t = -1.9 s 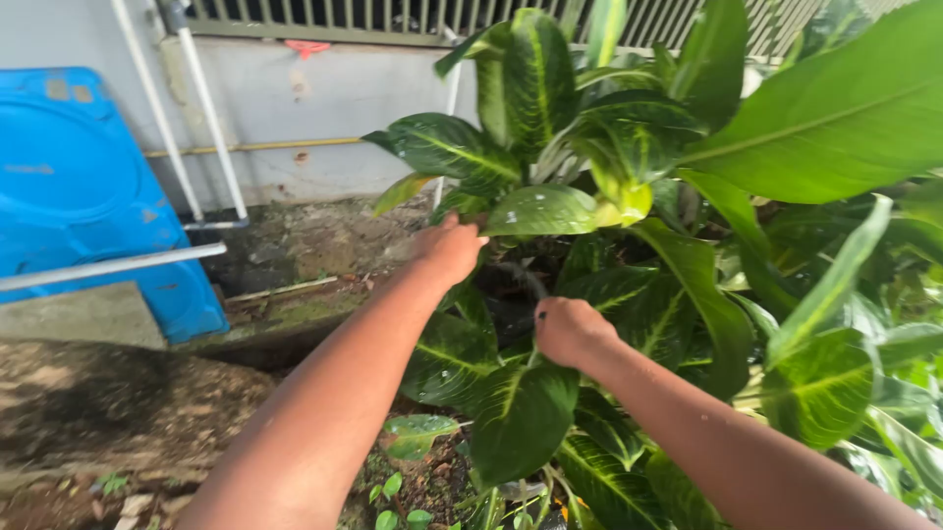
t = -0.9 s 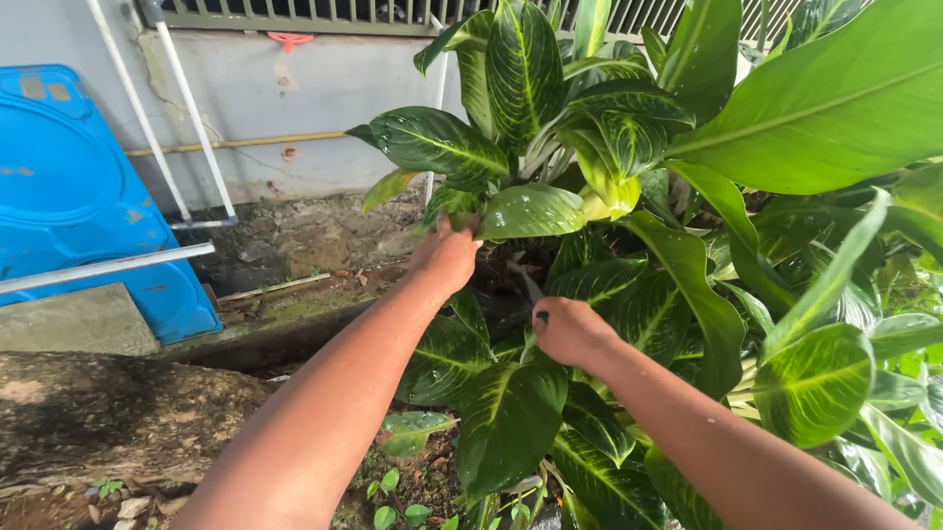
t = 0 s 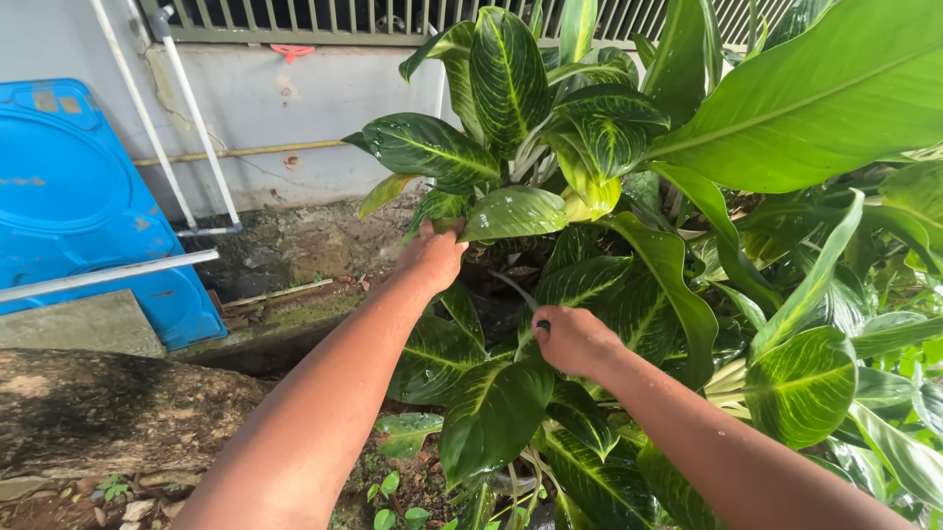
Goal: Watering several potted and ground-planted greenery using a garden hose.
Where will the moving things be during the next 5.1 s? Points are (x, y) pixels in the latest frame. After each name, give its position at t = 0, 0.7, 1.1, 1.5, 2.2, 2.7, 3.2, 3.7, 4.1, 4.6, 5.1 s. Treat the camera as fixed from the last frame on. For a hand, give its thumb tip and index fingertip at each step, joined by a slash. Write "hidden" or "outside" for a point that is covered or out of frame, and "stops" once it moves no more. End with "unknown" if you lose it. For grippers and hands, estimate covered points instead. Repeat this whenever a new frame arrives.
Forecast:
green garden hose: (542, 325) (606, 262) (582, 272) (560, 275) (560, 289) (517, 287) (529, 297) (522, 310) (530, 306) (532, 312) (514, 302)
left hand: (463, 245)/(459, 226) (462, 206)/(469, 175) (465, 214)/(467, 186) (465, 217)/(463, 189) (467, 219)/(463, 194) (477, 230)/(470, 208) (479, 235)/(474, 218) (452, 233)/(453, 203) (446, 239)/(450, 213) (450, 243)/(453, 219) (457, 269)/(454, 238)
right hand: (542, 333)/(536, 327) (587, 272)/(580, 271) (576, 274)/(569, 273) (560, 283)/(555, 279) (560, 297)/(556, 292) (520, 316)/(520, 313) (531, 317)/(533, 311) (524, 325)/(525, 320) (536, 333)/(535, 322) (534, 338)/(534, 324) (516, 308)/(509, 302)

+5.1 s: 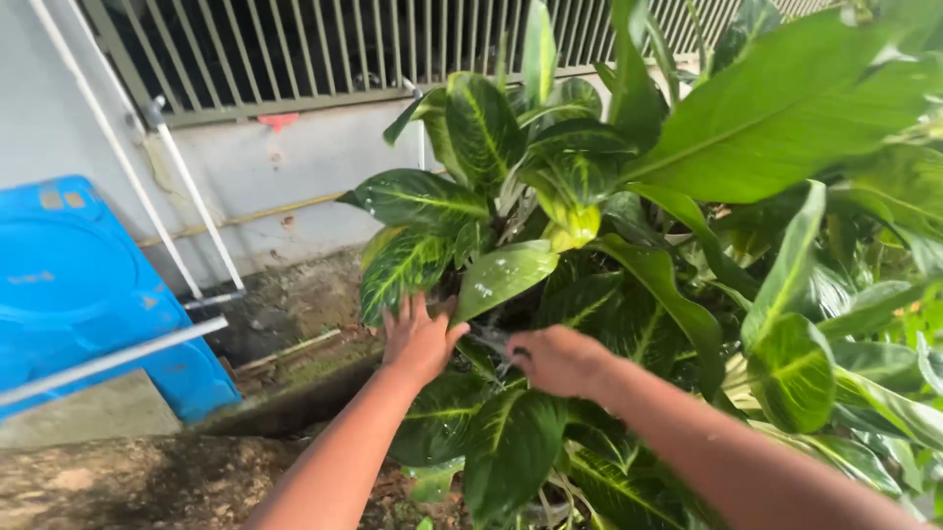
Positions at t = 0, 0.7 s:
green garden hose: (520, 352) (859, 325)
left hand: (462, 331)/(454, 303) (559, 197)/(485, 161)
right hand: (523, 358)/(516, 353) (749, 220)/(735, 214)

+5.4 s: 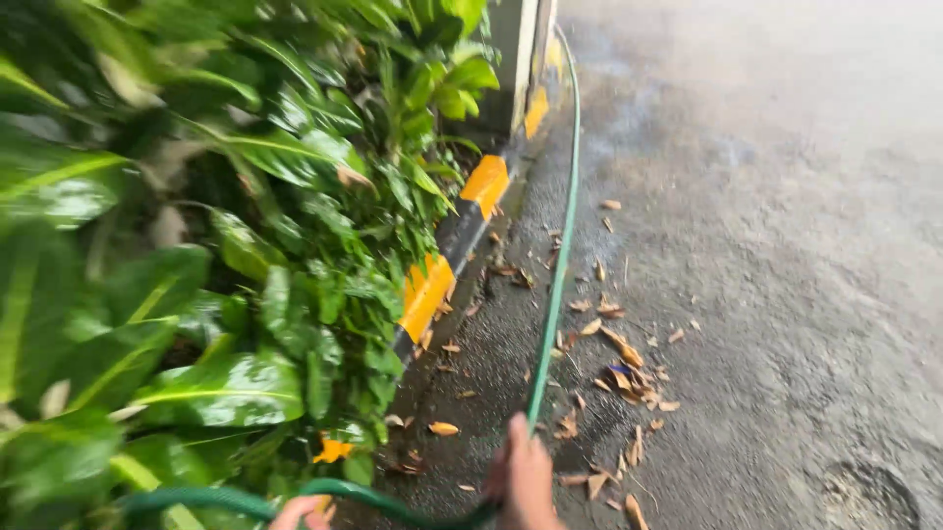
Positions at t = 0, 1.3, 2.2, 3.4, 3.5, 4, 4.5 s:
green garden hose: (494, 501) (456, 448) (465, 398) (472, 354) (464, 358) (492, 408) (607, 406)
left hand: (322, 498)/(318, 515) (463, 435)/(466, 461) (407, 439)/(401, 425) (437, 448)/(423, 450) (414, 453)/(400, 447) (365, 501)/(358, 502) (451, 399)/(456, 409)
right hand: (514, 417)/(504, 450) (431, 496)/(441, 471) (489, 346)/(481, 364) (501, 275)/(485, 293) (489, 289)/(478, 306) (524, 327)/(527, 337) (693, 311)/(694, 319)

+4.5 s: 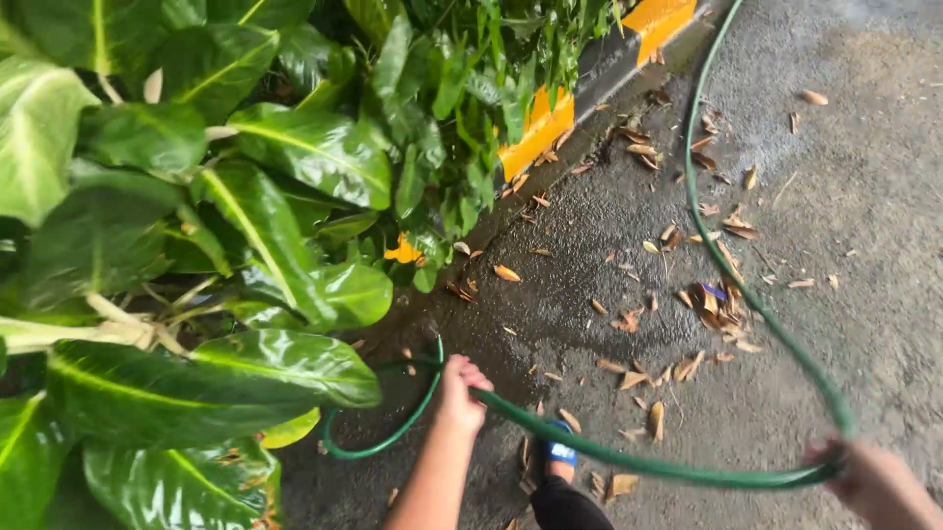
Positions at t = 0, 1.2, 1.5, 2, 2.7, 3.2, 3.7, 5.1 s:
green garden hose: (634, 464) (717, 264) (766, 302) (689, 290) (732, 111) outside outside outside
left hand: (461, 353)/(461, 367) (733, 266)/(727, 282) (767, 404)/(757, 389) (618, 195)/(680, 225) (745, 114)/(743, 133) outside outside outside
right hand: (833, 414)/(826, 422) (791, 329)/(712, 324) (764, 210)/(733, 237) (733, 377)/(722, 343) (788, 41)/(725, 85) outside outside outside

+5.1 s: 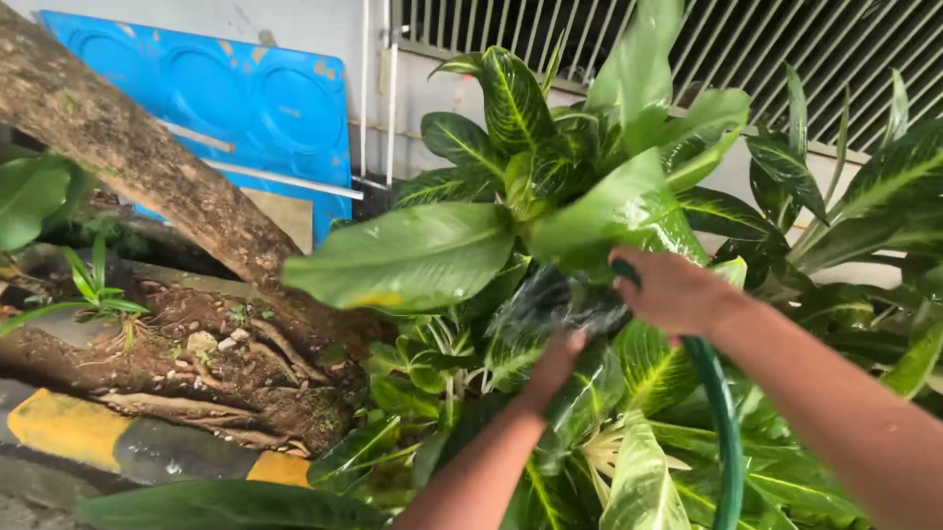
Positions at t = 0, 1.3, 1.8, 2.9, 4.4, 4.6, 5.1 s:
green garden hose: (715, 386) (660, 419) (653, 452) (648, 424) (650, 387) (650, 396) (631, 461)
left hand: (593, 344)/(587, 322) (558, 282)/(550, 249) (551, 307)/(544, 284) (493, 331)/(507, 315) (495, 313)/(505, 318) (498, 313)/(509, 319) (514, 309)/(511, 302)
right hand: (619, 284)/(615, 255) (594, 322)/(591, 306) (567, 338)/(566, 318) (576, 321)/(581, 318) (580, 306)/(580, 291) (582, 311)/(580, 299) (560, 333)/(556, 318)

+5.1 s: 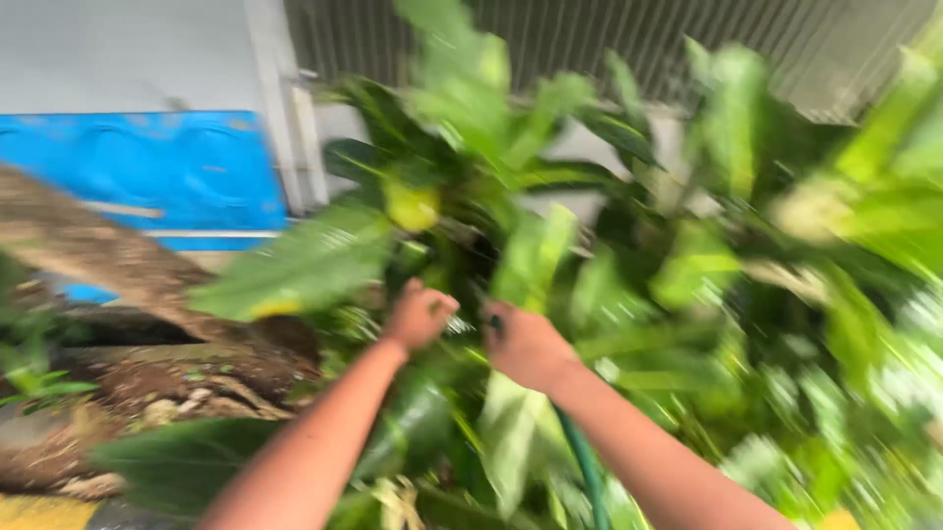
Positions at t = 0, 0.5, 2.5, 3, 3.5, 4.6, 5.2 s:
green garden hose: (578, 446) outside outside outside outside (44, 513) (102, 464)
left hand: (454, 314)/(451, 307) (510, 347)/(517, 348) unknown
right hand: (489, 333)/(485, 317) (493, 461)/(498, 446) outside outside outside (327, 517)/(346, 510) (200, 473)/(245, 455)

